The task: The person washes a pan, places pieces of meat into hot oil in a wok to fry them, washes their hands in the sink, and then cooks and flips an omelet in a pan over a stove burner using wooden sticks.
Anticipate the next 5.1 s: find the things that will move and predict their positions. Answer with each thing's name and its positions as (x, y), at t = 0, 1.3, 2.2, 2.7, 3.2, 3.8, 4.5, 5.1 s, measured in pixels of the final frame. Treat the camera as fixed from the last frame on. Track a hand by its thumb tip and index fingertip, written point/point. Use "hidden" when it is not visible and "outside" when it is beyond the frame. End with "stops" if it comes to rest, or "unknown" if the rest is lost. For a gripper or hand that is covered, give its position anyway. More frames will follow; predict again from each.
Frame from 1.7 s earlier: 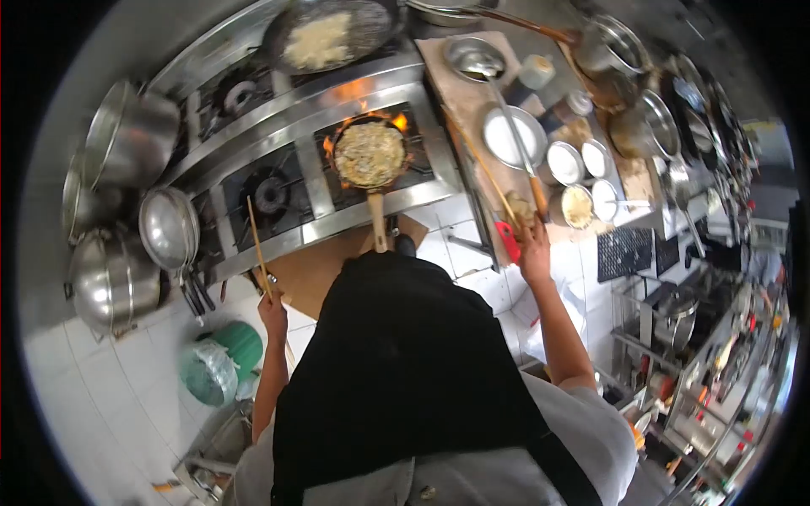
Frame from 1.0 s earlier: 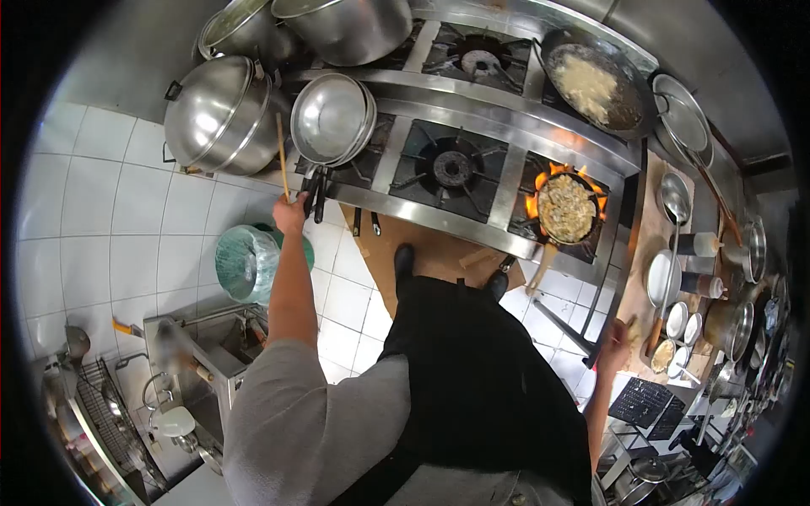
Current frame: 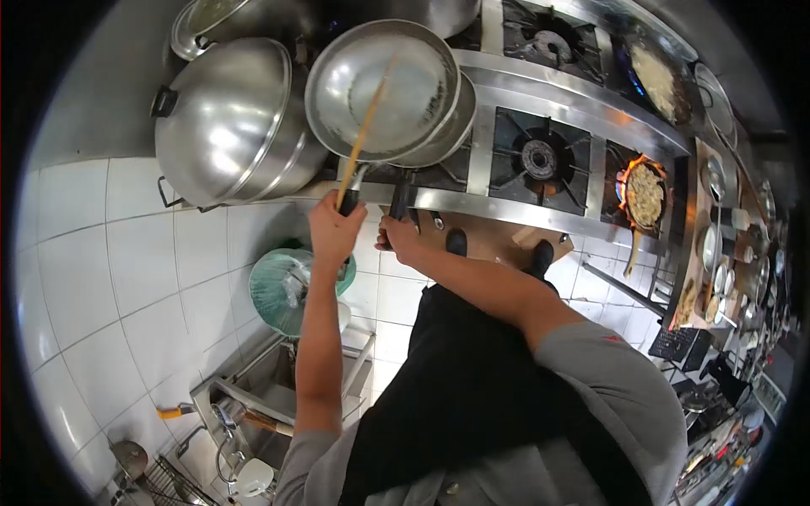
long wooden stick: (354, 158) (366, 175) (518, 221) (510, 217) (508, 211) (503, 207) (496, 204) (439, 249)
yellowish-brown rag: (685, 307) (685, 307) (661, 224) (528, 185) (560, 168) (578, 155) (639, 317) (685, 302)
worn steel frying pan with black handle: (382, 91) (413, 114) stops
shiny steel frying pan with black handle: (418, 111) (552, 149) (547, 148) (552, 152) stops
left hand: (363, 205)/(346, 207) (385, 196)/(377, 198) (523, 232)/(527, 241) (522, 234)/(520, 231) (519, 229)/(517, 225) (514, 225)/(513, 229) (503, 210)/(498, 228) (457, 262)/(454, 267)
right hand: (380, 217)/(387, 225) (555, 258)/(547, 255) (676, 244)/(682, 226) (550, 193)/(543, 180) (562, 161)/(556, 149) (593, 165)/(591, 157) (669, 340)/(672, 326) (640, 261)/(630, 257)

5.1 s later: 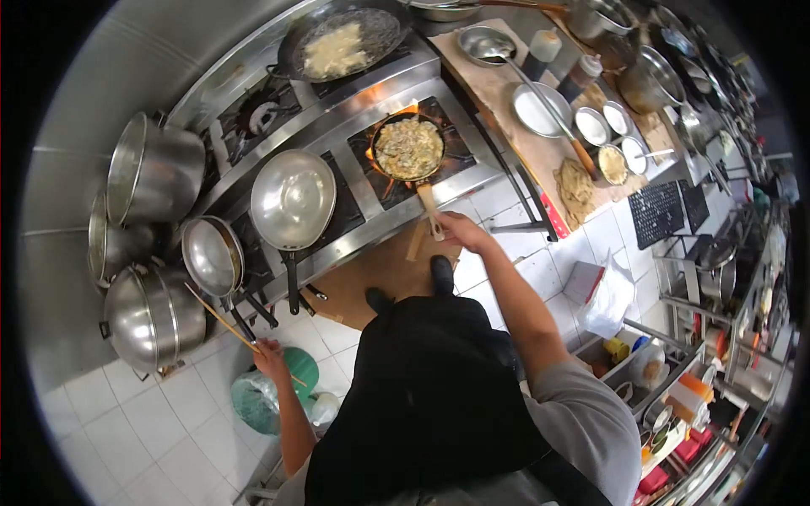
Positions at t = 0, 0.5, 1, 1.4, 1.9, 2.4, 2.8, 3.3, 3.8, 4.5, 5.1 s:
small black frying pan with wooden handle: (409, 149) (413, 161) (400, 170) outside (366, 37) (417, 183) (412, 145) stops
omelet: (409, 148) (412, 161) (400, 169) outside (367, 38) (415, 182) (411, 144) stops
long wooden stick: (243, 338) (320, 372) (301, 353) (323, 344) (325, 342) (309, 347) (331, 296) (379, 225) (353, 206) (327, 202) (348, 176)
long wooden stick: hidden hidden hidden hidden hidden hidden hidden (530, 170) (551, 160) (500, 150) (481, 141)
left hand: (259, 339)/(269, 341) (333, 381)/(342, 384) (313, 367)/(323, 372) (333, 356)/(337, 362) (336, 358)/(342, 369) (317, 369)/(324, 376) (334, 326)/(340, 331) (373, 247)/(372, 249) (352, 212)/(351, 204) (331, 204)/(333, 205) (346, 182)/(345, 185)
right hand: (441, 211)/(438, 214) (434, 215)/(440, 228) (432, 216)/(439, 232) outside/(459, 7) (428, 119)/(433, 144) (447, 241)/(452, 254) (431, 199)/(436, 207) (541, 175)/(543, 172) (554, 169)/(551, 160) (509, 155)/(500, 152) (488, 147)/(482, 145)

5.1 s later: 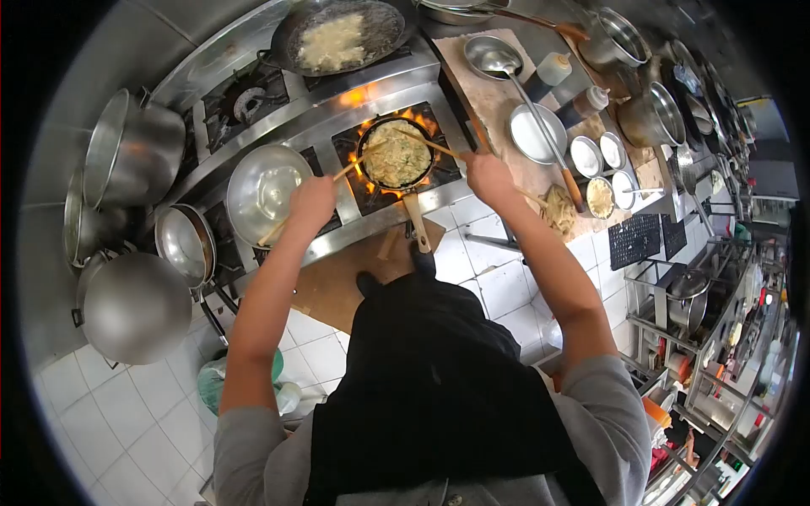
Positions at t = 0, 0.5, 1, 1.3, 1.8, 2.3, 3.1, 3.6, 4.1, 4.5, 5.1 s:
long wooden stick: (329, 183) (309, 189) (323, 182) (343, 183) (326, 215) (309, 217) (303, 202) (299, 206) (321, 197) (324, 192) (334, 186)
long wooden stick: (471, 161) (468, 168) (486, 184) (486, 191) (506, 167) (468, 174) (453, 173) (480, 187) (483, 181) (478, 169) (488, 193)
left hand: (326, 190)/(326, 192) (309, 195)/(310, 195) (327, 183)/(328, 181) (346, 183)/(347, 180) (333, 219)/(333, 217) (309, 222)/(312, 221) (303, 206)/(302, 207) (302, 208)/(302, 207) (318, 201)/(319, 202) (324, 196)/(323, 194) (339, 186)/(338, 184)
right hand: (478, 168)/(471, 164) (467, 172)/(458, 165) (490, 184)/(481, 178) (489, 194)/(485, 190) (506, 171)/(497, 166) (480, 173)/(469, 168) (457, 171)/(450, 168) (477, 186)/(468, 182) (482, 181)/(474, 178) (476, 171)/(468, 167) (487, 193)/(480, 185)

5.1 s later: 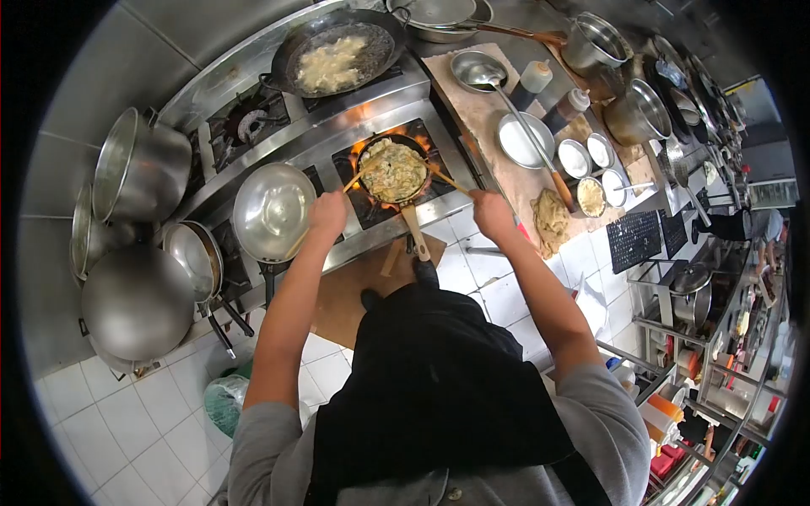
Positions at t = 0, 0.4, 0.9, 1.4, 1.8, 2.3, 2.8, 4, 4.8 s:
long wooden stick: (335, 200) (339, 209) (345, 226) (346, 237) (312, 233) (306, 222) (305, 216) (355, 220) (338, 273)
long wooden stick: (481, 200) (489, 194) (497, 186) (495, 165) (485, 174) (475, 188) (490, 184) (534, 213) (514, 211)
long steel ladle with wooden grip: (523, 128) (523, 128) (523, 128) (523, 128) (523, 128) (523, 128) (523, 128) (523, 128) (484, 88)
left hand: (340, 200)/(339, 198) (344, 207)/(343, 204) (343, 228)/(343, 225) (349, 237)/(352, 232) (318, 232)/(321, 232) (310, 222)/(310, 224) (313, 214)/(314, 216) (345, 236)/(346, 229) (336, 296)/(337, 286)
right hand: (479, 199)/(472, 193) (486, 195)/(479, 192) (491, 183)/(486, 181) (485, 163)/(483, 160) (479, 173)/(476, 175) (471, 186)/(461, 187) (484, 180)/(476, 177) (547, 227)/(546, 217) (507, 140)/(507, 134)

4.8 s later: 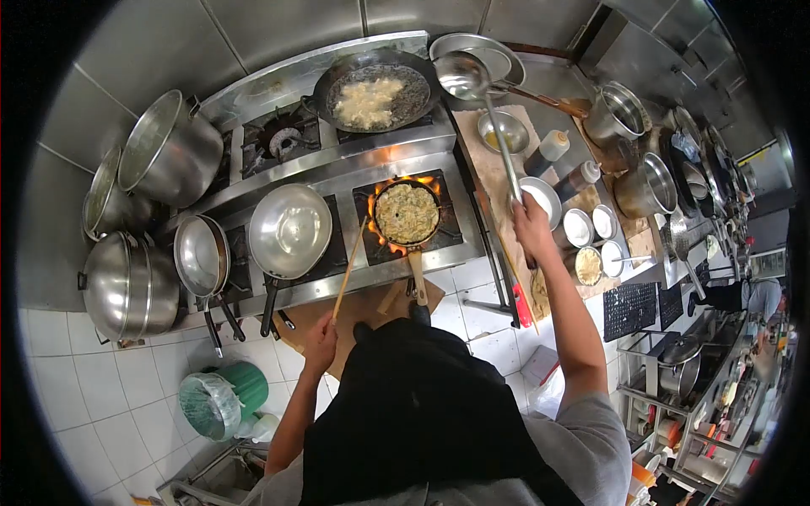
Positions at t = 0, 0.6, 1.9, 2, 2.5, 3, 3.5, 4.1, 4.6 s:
long wooden stick: (339, 301) (323, 320) (316, 310) (314, 307) (346, 299) (365, 318) (380, 287) (352, 267) (353, 253)
long wooden stick: (513, 271) (513, 271) (513, 271) (513, 271) (513, 271) (513, 271) (513, 267) (524, 268) (471, 250)
long steel ladle with wooden grip: (504, 152) (449, 136) (452, 255) (464, 246) (491, 253) (536, 195) stops
left hand: (333, 321)/(336, 313) (322, 345)/(324, 337) (302, 329)/(305, 319) (303, 328)/(305, 317) (340, 320)/(342, 310) (360, 340)/(358, 327) (376, 298)/(375, 285) (351, 274)/(356, 257) (348, 265)/(353, 248)
right hand: (516, 205)/(517, 199) (458, 162)/(464, 167) (466, 335)/(481, 314) (474, 349)/(492, 323) (496, 304)/(491, 299) (549, 238)/(555, 219) (525, 273)/(527, 268) (520, 267)/(523, 266) (467, 251)/(465, 247)

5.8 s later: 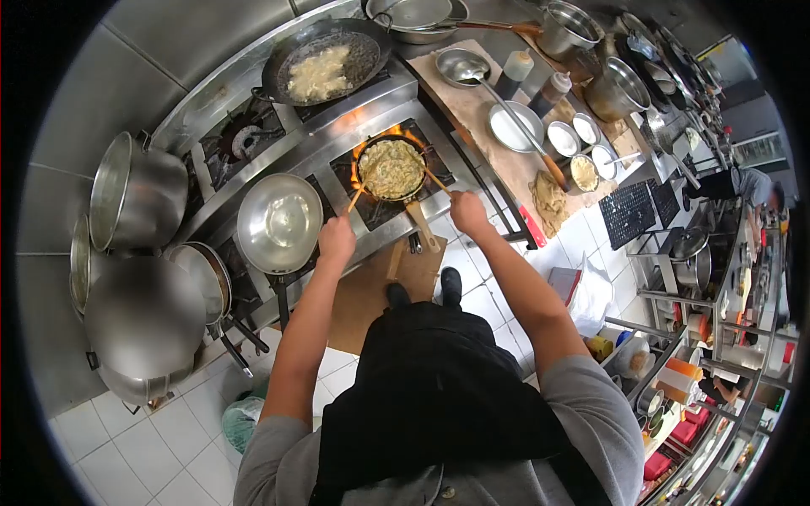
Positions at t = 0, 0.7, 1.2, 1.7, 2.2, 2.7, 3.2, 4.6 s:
small black frying pan with wooden handle: (391, 170) (391, 170) (393, 172) (398, 177) (362, 4) (358, 36) (424, 188) (397, 166)
omelet: (391, 170) (396, 169) (399, 168) (401, 175) outside (355, 24) (423, 192) (397, 166)
long wooden stick: (347, 213) (345, 273) (362, 321) (365, 340) (346, 350) (348, 356) (342, 354) (355, 241)
long wooden stick: (458, 200) (535, 185) (535, 190) (535, 190) (535, 190) (535, 190) (535, 190) (528, 181)
left hand: (344, 225)/(344, 210) (341, 290)/(340, 277) (368, 338)/(361, 330) (369, 353)/(362, 346) (346, 358)/(345, 353) (349, 364)/(347, 360) (347, 374)/(342, 364) (358, 258)/(348, 244)
right hand: (455, 201)/(456, 201) (539, 187)/(540, 182) (426, 224)/(420, 232) (433, 220)/(435, 227) (467, 74)/(463, 103) (434, 94)/(434, 117) (469, 234)/(471, 248) (531, 192)/(526, 179)

